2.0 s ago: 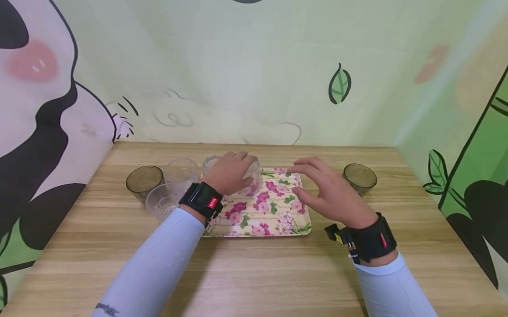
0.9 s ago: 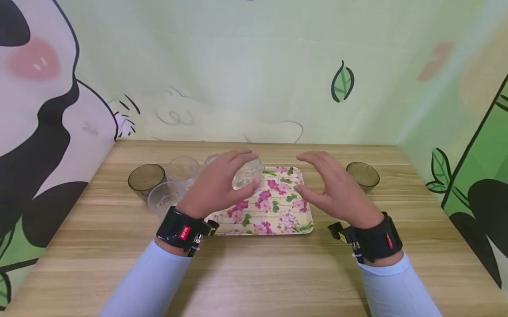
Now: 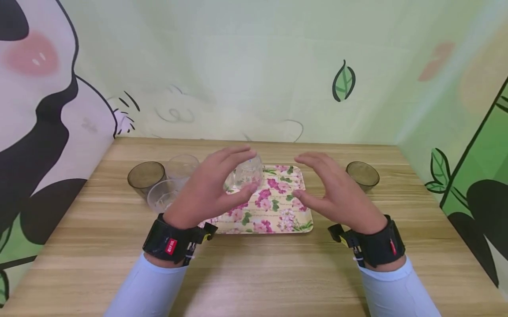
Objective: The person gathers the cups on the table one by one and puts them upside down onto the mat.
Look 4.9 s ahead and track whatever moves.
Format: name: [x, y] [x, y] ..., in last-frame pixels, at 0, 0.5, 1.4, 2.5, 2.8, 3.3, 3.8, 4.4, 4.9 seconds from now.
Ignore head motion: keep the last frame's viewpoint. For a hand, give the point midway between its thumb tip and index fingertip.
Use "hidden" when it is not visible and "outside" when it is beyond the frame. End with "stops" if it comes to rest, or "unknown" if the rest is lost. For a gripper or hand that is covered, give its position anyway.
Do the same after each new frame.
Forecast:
smoky green glass cup: [363, 177] [363, 177] [363, 177] [363, 177] [363, 177] [363, 177] [363, 177] [363, 177] [349, 185]
right hand: [289, 175] [292, 173] [290, 176] [298, 172] [306, 171] [324, 167] [332, 167] [336, 168] [338, 172]

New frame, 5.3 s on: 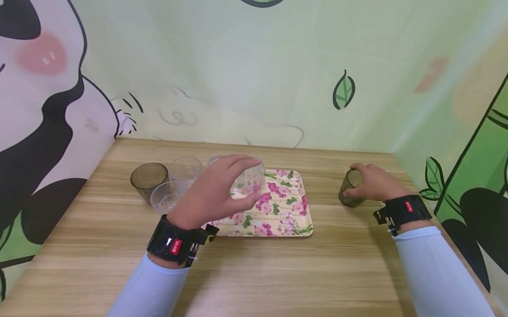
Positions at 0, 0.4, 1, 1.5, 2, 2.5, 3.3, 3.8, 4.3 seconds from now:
smoky green glass cup: [353, 188] [352, 186] [347, 174] [348, 170] [346, 170] [346, 169] hidden hidden [338, 185]
right hand: [337, 179] [337, 179] [334, 167] [334, 165] [326, 165] [322, 166] [311, 171] [310, 174] [304, 180]

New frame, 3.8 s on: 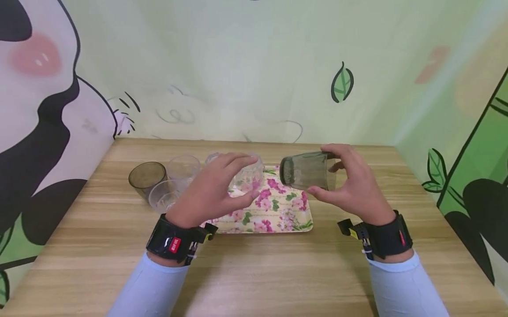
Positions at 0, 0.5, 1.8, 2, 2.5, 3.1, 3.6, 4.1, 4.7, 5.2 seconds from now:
smoky green glass cup: [305, 172] [299, 177] [288, 188] [287, 188] [286, 187] [284, 187] [280, 184] [275, 182] [279, 184] [282, 177]
left hand: [255, 175] [258, 178] [272, 188] [272, 188] [270, 187] [269, 188] [267, 184] [266, 182] [271, 182] [277, 178]
right hand: [308, 169] [302, 176] [292, 182] [292, 183] [288, 184] [297, 177] stops

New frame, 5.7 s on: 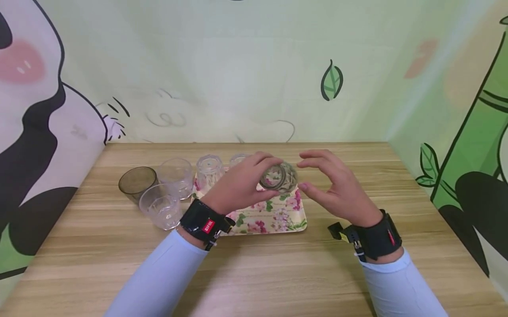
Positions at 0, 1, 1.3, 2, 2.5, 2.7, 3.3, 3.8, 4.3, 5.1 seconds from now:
left hand: [276, 176] [282, 176] [282, 175] [281, 175] [281, 175] [282, 175] [283, 174] [281, 173] [279, 172] [275, 162]

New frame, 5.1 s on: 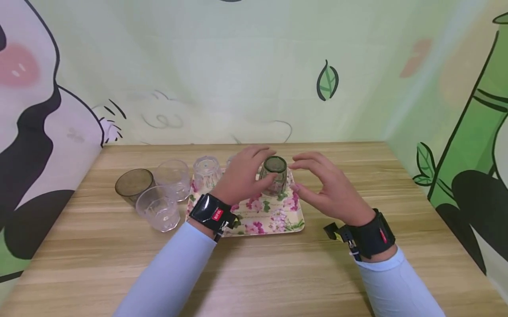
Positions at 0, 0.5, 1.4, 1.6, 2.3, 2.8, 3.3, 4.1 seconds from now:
left hand: [272, 163] [258, 170] [243, 176] [243, 176] unknown
right hand: [286, 176] [286, 176] [285, 181] [286, 180] [288, 178] [284, 178] [275, 174] [273, 177]

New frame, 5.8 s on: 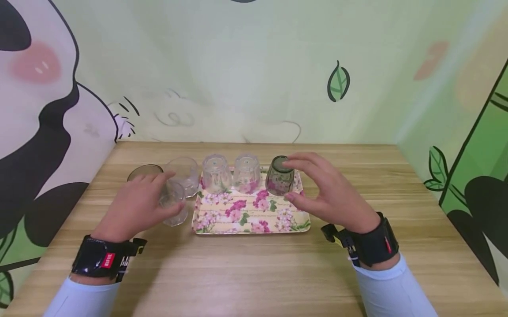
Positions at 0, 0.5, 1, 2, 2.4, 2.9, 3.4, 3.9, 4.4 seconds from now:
clear glass cup: [169, 203] [170, 204] [171, 206] [172, 205] [172, 204] [174, 201] [181, 198] [190, 195] [203, 192]
left hand: [183, 186] [182, 188] [182, 192] [184, 195] [183, 194] [184, 194] [190, 189] [198, 184] [207, 189]

